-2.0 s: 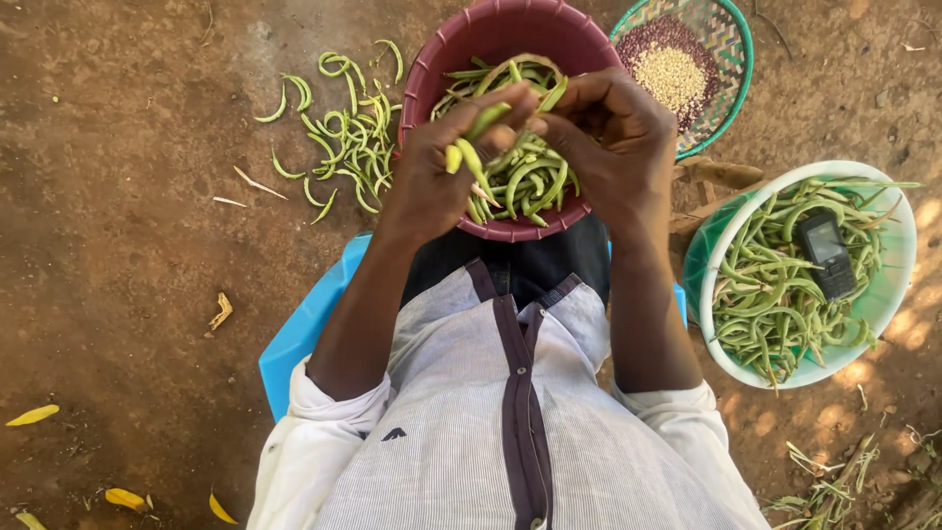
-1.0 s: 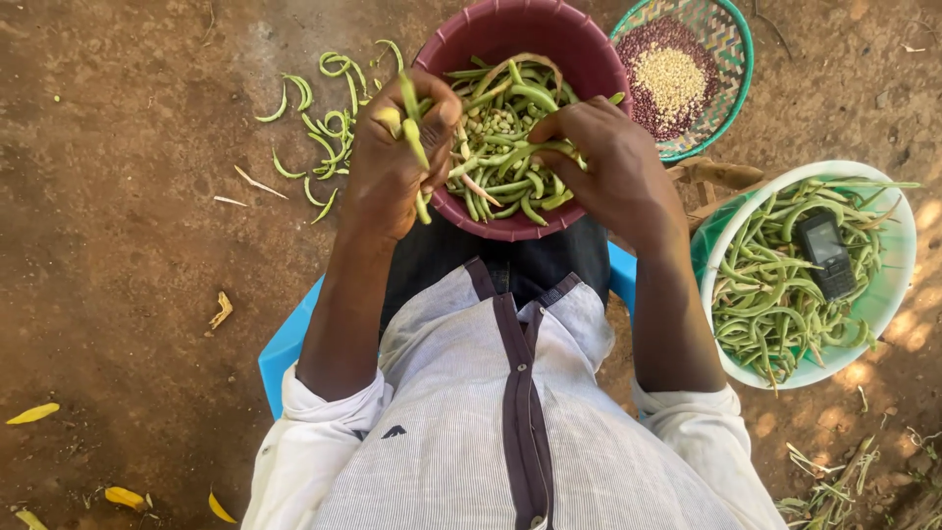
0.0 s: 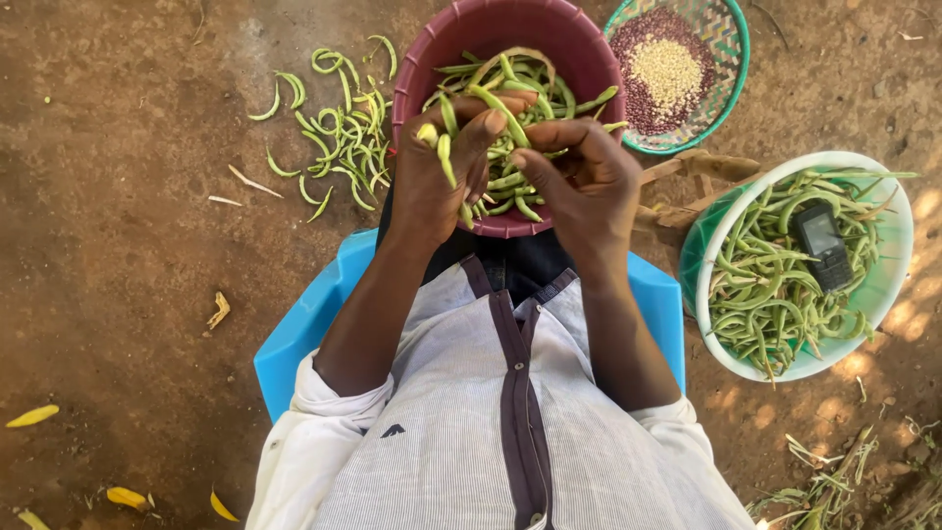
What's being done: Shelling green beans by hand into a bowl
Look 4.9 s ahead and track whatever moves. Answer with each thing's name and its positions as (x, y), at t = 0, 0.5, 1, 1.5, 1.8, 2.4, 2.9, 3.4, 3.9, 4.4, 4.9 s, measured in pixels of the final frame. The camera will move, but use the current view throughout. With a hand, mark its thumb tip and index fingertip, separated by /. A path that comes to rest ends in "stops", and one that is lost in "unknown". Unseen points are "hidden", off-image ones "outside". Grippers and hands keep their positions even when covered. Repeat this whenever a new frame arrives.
bunch of green bean pods: (442, 141) (459, 136) (463, 138) (468, 145) (455, 135) (462, 140) (451, 130) (439, 125) (448, 129) (448, 127) (455, 135)
green bean pod: (500, 112) (499, 88) (507, 99) (510, 111) (511, 125) (513, 133) (506, 135) (510, 137) (502, 138) (509, 138) (510, 147)
left hand: (501, 112)/(514, 121) (516, 114)/(526, 121) (528, 120)/(535, 123) (538, 125)/(535, 128) (519, 101)/(531, 111) (522, 113)/(536, 124) (503, 98)/(528, 121) (488, 98)/(536, 112) (496, 95)/(509, 117) (498, 98)/(523, 119) (515, 115)/(527, 117)
right hand: (514, 154)/(533, 138) (513, 149)/(505, 135) (525, 150)/(517, 147) (532, 153)/(523, 149) (524, 150)/(516, 145) (523, 150)/(517, 153) (522, 146)/(511, 143) (532, 150)/(521, 155) (514, 145)/(504, 138) (532, 142)/(520, 151) (520, 138)/(511, 148)

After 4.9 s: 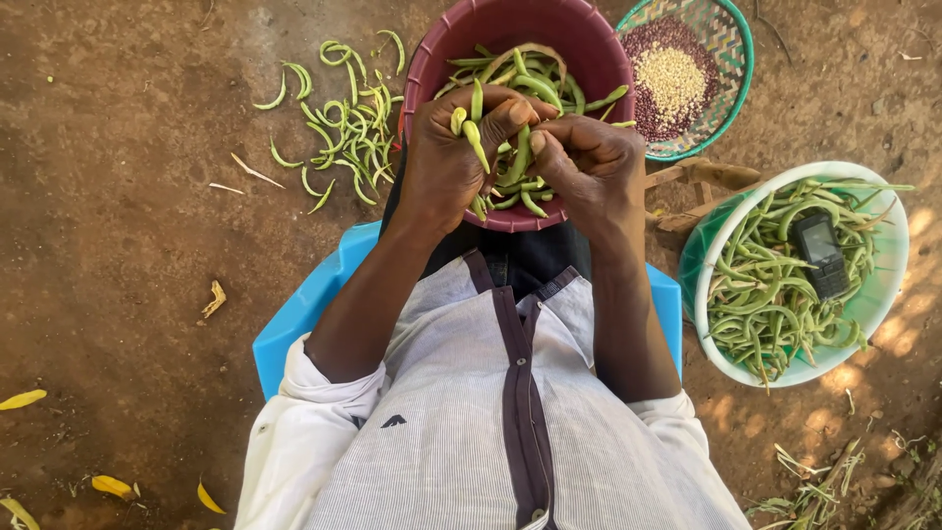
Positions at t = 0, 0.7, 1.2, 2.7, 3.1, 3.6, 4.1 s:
bunch of green bean pods: (469, 127) (461, 126) (467, 118) (456, 92) (454, 91) (458, 93) (463, 102)
green bean pod: (523, 141) (529, 123) (526, 100) (518, 99) (508, 88) (518, 60) (513, 63)
left hand: (530, 109)/(541, 112) (527, 112)/(514, 118) (518, 96)/(519, 89) (507, 75)/(499, 71) (506, 77)/(496, 66) (509, 80)/(508, 75) (516, 85)/(524, 88)
right hand: (533, 133)/(523, 143) (543, 119)/(536, 130) (540, 96)/(539, 112) (512, 130)/(530, 104) (524, 125)/(527, 97) (530, 125)/(532, 102) (528, 117)/(529, 103)

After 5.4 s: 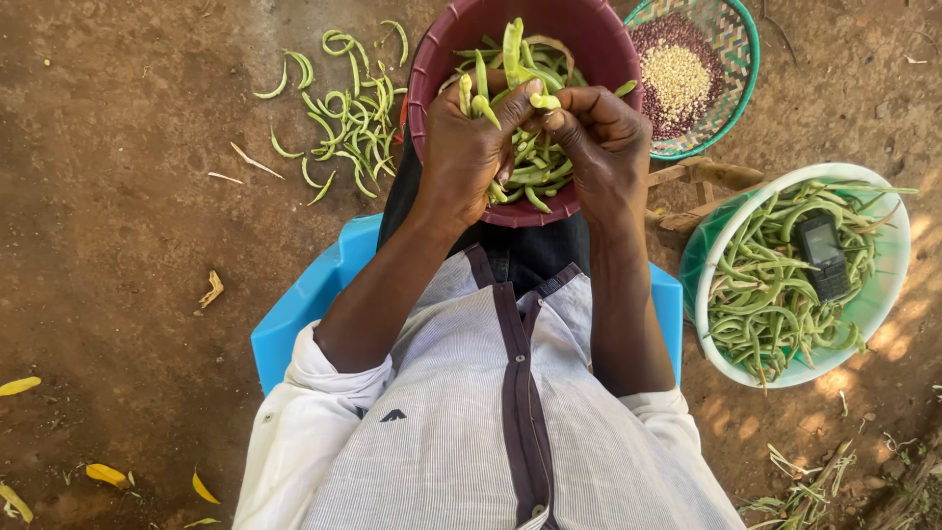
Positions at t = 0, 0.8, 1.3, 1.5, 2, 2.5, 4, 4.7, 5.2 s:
bunch of green bean pods: (478, 102) (487, 105) (487, 109) (468, 107) (376, 120) (265, 118) (481, 105) (391, 123) (398, 115)
green bean pod: (514, 62) (515, 65) (513, 61) (498, 65) (411, 72) hidden hidden hidden hidden
green bean pod: hidden hidden hidden hidden hidden hidden (532, 60) (680, 42) (678, 47)
left hand: (535, 84)/(525, 88) (544, 101)/(537, 84) (543, 104)/(543, 83) (529, 92)/(516, 91) (437, 92)/(431, 111) (302, 95)/(332, 80) (533, 85)/(557, 66) (425, 120)/(413, 92) (424, 97)/(422, 84)
right hand: (543, 115)/(546, 103) (570, 120)/(550, 102) (556, 122)/(554, 84) (570, 112)/(570, 112) (541, 133)/(545, 100) (445, 208)/(445, 156) (532, 125)/(528, 109) (664, 88)/(666, 86) (666, 87)/(669, 83)

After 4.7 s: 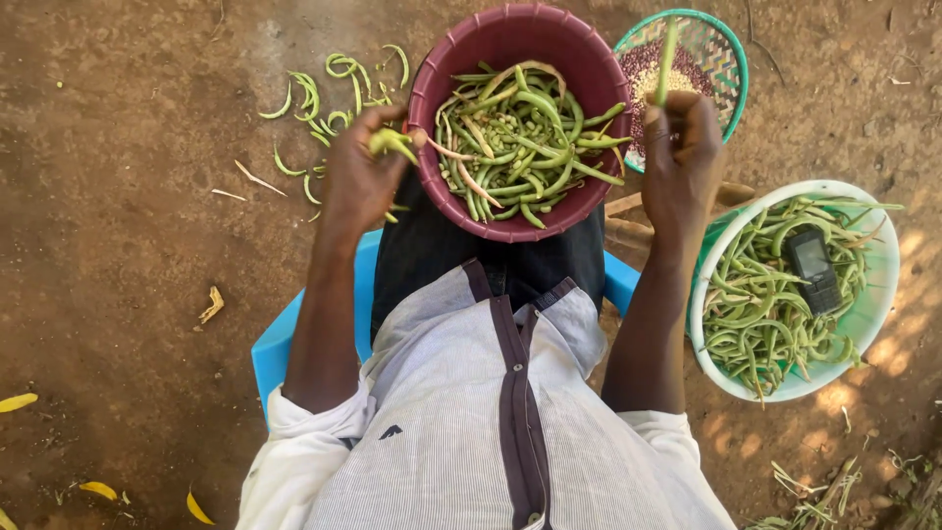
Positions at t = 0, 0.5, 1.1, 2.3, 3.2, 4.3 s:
bunch of green bean pods: (390, 143) (397, 135) (491, 95) (504, 134) (330, 208) (489, 133)
green bean pod: (665, 66) (664, 70) (542, 77) (551, 83) (335, 134) (516, 83)
left hand: (424, 139)/(412, 114) (422, 118)/(420, 106) (549, 83)/(554, 86) (556, 127)/(548, 114) (361, 162)/(358, 163) (515, 103)/(521, 101)
right hand: (652, 109)/(653, 107) (654, 108)/(657, 104) (547, 123)/(541, 110) (558, 141)/(547, 133) (356, 173)/(358, 140) (530, 105)/(534, 112)

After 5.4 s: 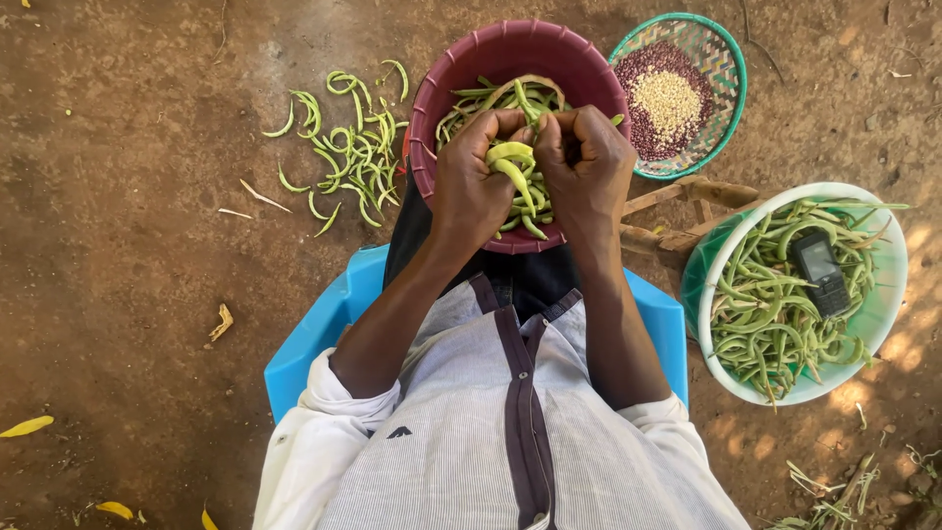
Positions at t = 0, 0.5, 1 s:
left hand: (531, 131)/(536, 122) (513, 128)/(517, 125) (507, 133)/(524, 113)
right hand: (553, 114)/(548, 128) (526, 126)/(523, 111) (536, 130)/(529, 125)

